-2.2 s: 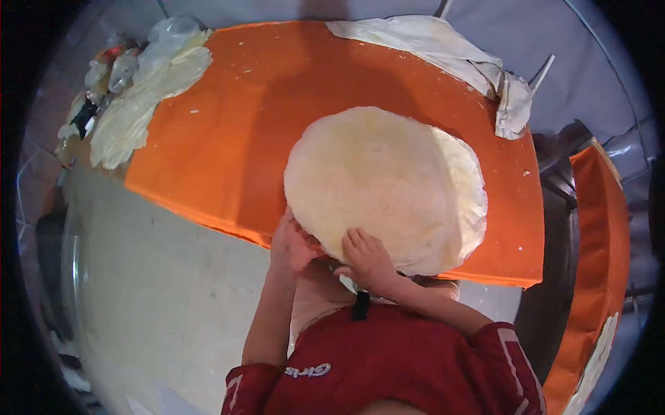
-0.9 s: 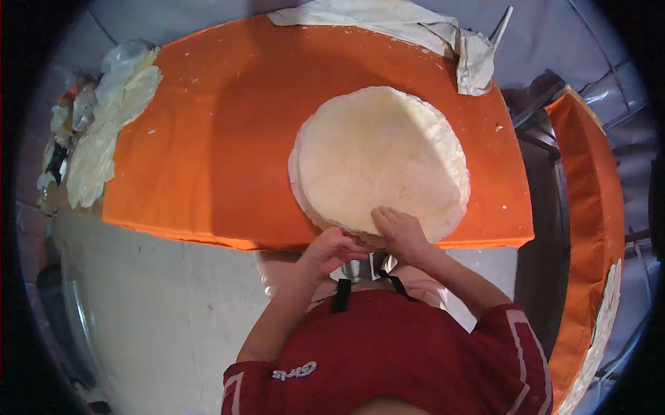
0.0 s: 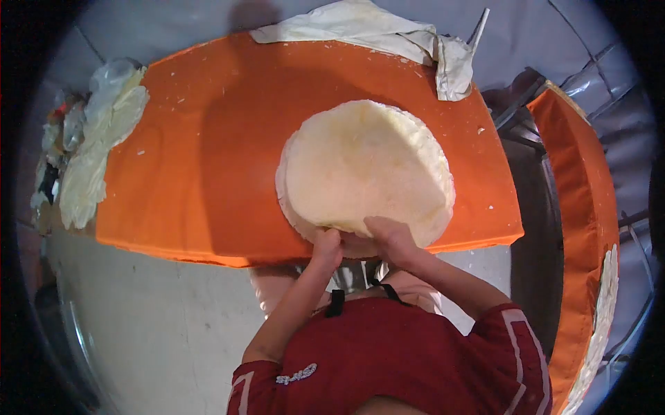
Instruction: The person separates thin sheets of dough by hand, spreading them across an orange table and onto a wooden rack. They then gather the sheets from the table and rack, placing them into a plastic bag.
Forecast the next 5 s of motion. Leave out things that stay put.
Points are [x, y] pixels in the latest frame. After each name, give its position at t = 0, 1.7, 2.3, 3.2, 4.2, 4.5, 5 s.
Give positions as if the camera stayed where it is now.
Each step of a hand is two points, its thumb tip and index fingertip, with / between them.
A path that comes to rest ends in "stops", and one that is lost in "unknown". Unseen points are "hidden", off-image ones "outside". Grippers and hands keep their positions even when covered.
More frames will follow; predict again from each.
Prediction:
thick stack of round dough sheets: [366, 172] [368, 123] [409, 73] [388, 125] [356, 165] [352, 179] [360, 143]
left hand: [345, 223]/[343, 210] [297, 231]/[293, 219] [379, 157]/[378, 153] [409, 194]/[405, 177] [298, 231]/[299, 222] [298, 226]/[304, 214] [314, 239]/[311, 226]
right hand: [369, 235]/[368, 227] [400, 125]/[399, 115] [434, 56]/[436, 49] [397, 167]/[394, 163] [360, 235]/[353, 216] [337, 249]/[342, 222] [364, 201]/[355, 182]

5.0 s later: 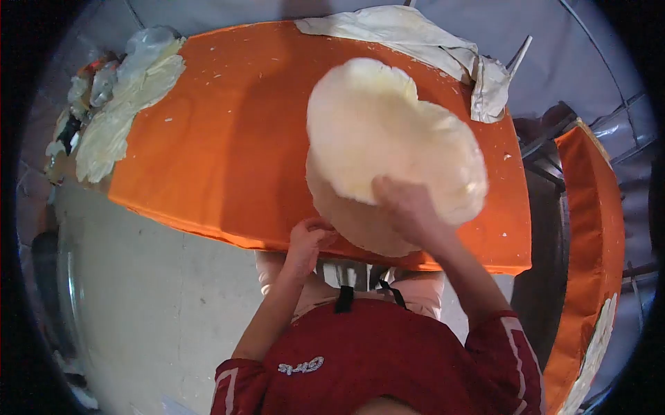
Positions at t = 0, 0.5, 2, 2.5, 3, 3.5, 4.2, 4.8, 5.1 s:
thick stack of round dough sheets: [393, 147] [384, 163] [372, 185] [343, 191] [354, 180] [349, 186] [323, 189] [318, 192] [318, 188]
left hand: [329, 234]/[328, 221] [342, 237]/[346, 209] [319, 212]/[319, 198] [265, 208]/[267, 198] [299, 196]/[275, 176] [282, 208]/[287, 194] [255, 213]/[247, 200] [260, 213]/[247, 200] [261, 210]/[243, 204]
right hand: [387, 205]/[381, 185] [375, 229]/[378, 218] [436, 197]/[438, 188] [443, 190]/[440, 192] [419, 129]/[413, 139] [405, 149]/[415, 152] [401, 184]/[402, 181] [391, 177]/[394, 169] [392, 181]/[399, 167]

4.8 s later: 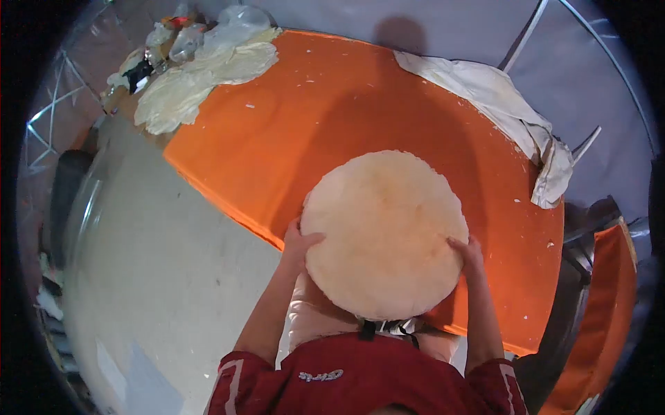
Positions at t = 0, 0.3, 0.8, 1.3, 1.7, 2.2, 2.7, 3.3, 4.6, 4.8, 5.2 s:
thick stack of round dough sheets: [383, 234] [384, 231] [366, 240] [132, 342] [139, 410] outside outside outside outside stops
left hand: [325, 236]/[313, 218] [325, 233]/[307, 219] [312, 243]/[303, 225] [141, 375]/[140, 369] outside outside outside outside unknown
right hand: [450, 240]/[454, 232] [451, 244]/[459, 232] [420, 237]/[427, 215] [123, 290]/[119, 269] [110, 375]/[107, 375] unknown

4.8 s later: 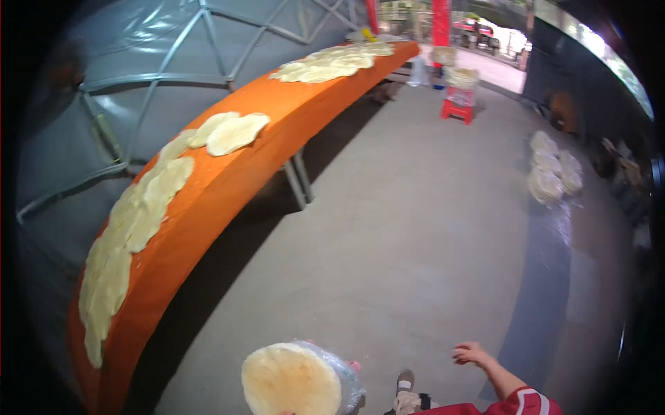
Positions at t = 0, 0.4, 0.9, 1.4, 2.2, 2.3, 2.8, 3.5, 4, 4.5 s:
round dough sheets with browned center: [236, 134] [236, 134] [236, 134] [236, 134] [236, 134] [236, 134] [232, 137] [222, 124] [228, 123] [222, 111]

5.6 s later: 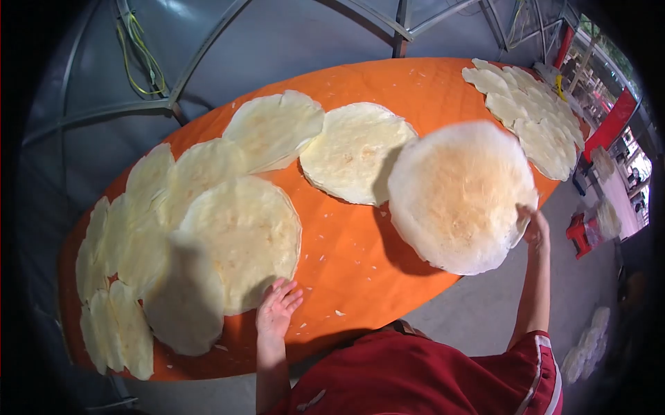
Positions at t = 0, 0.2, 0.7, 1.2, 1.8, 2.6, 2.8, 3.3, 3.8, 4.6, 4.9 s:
round dough sheets with browned center: [462, 197] [449, 214] [457, 236] [457, 236] [457, 236] [539, 178] [527, 110] [397, 135] [409, 157] stops
round pale dough sheets: [355, 151] [355, 151] [356, 134] [325, 185] [413, 166] [411, 172] [403, 187] [390, 215] stops
round pale dough sheets: [273, 130] [273, 130] [273, 130] [273, 130] [273, 130] [273, 130] [273, 130] [273, 130] [272, 123] [335, 104] [326, 129]
left hand: [276, 291]/[283, 280] [271, 306]/[277, 299] [274, 309]/[279, 303] [289, 232]/[292, 217] [375, 253]/[378, 251] [388, 211]/[387, 212] [381, 232]/[381, 233] [330, 271]/[335, 269] [297, 287]/[298, 281] [267, 293]/[266, 288] [267, 308]/[271, 301]
right hand: [525, 207]/[522, 198] [477, 214]/[492, 200] [368, 166]/[367, 165] [348, 206]/[349, 201] [497, 194]/[514, 191] [575, 167]/[574, 163] [545, 80]/[542, 79] [406, 185]/[420, 184] [297, 139]/[294, 136] [385, 79]/[389, 74] [300, 206]/[304, 206]

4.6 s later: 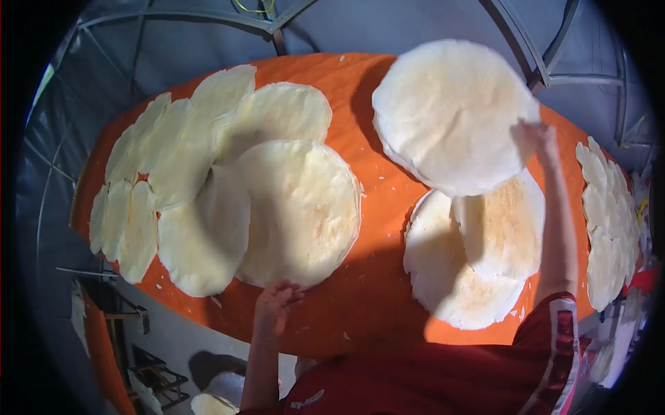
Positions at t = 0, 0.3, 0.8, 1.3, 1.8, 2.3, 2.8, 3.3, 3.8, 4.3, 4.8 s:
round pale dough sheets: [455, 116] [436, 136] stops
round pale dough sheets: [297, 213] [297, 213] [313, 242] [308, 235] [371, 252] [295, 237] [295, 237] [295, 237] hidden hidden hidden
round pale dough sheets: hidden hidden hidden [279, 277] [238, 250] [256, 245] [370, 318] stops
round pale dough sheets: hidden hidden hidden hidden hidden [215, 243] [226, 257] [222, 226] [320, 208] stops
round pale dough sheets: [285, 115] [285, 115] [285, 115] [285, 115] [285, 115] [285, 115] [285, 115] [285, 115] [285, 115] [245, 108] [264, 213]
left hand: [289, 290]/[290, 281] [282, 299]/[288, 293] [251, 284]/[260, 265] [269, 266]/[268, 251] [198, 261]/[202, 245] [184, 254]/[188, 248] [156, 269]/[184, 264] [154, 274]/[175, 263] [173, 300]/[177, 295] [173, 289]/[176, 278] [217, 249]/[216, 227]
right hand: [523, 126]/[528, 122] [370, 215]/[373, 215] [390, 264]/[414, 239] [301, 257]/[310, 247] [400, 234]/[420, 218] [302, 241]/[304, 247] [324, 285]/[329, 265] [282, 214]/[281, 214] [308, 199]/[305, 189] [245, 116]/[248, 115] [224, 261]/[229, 251]

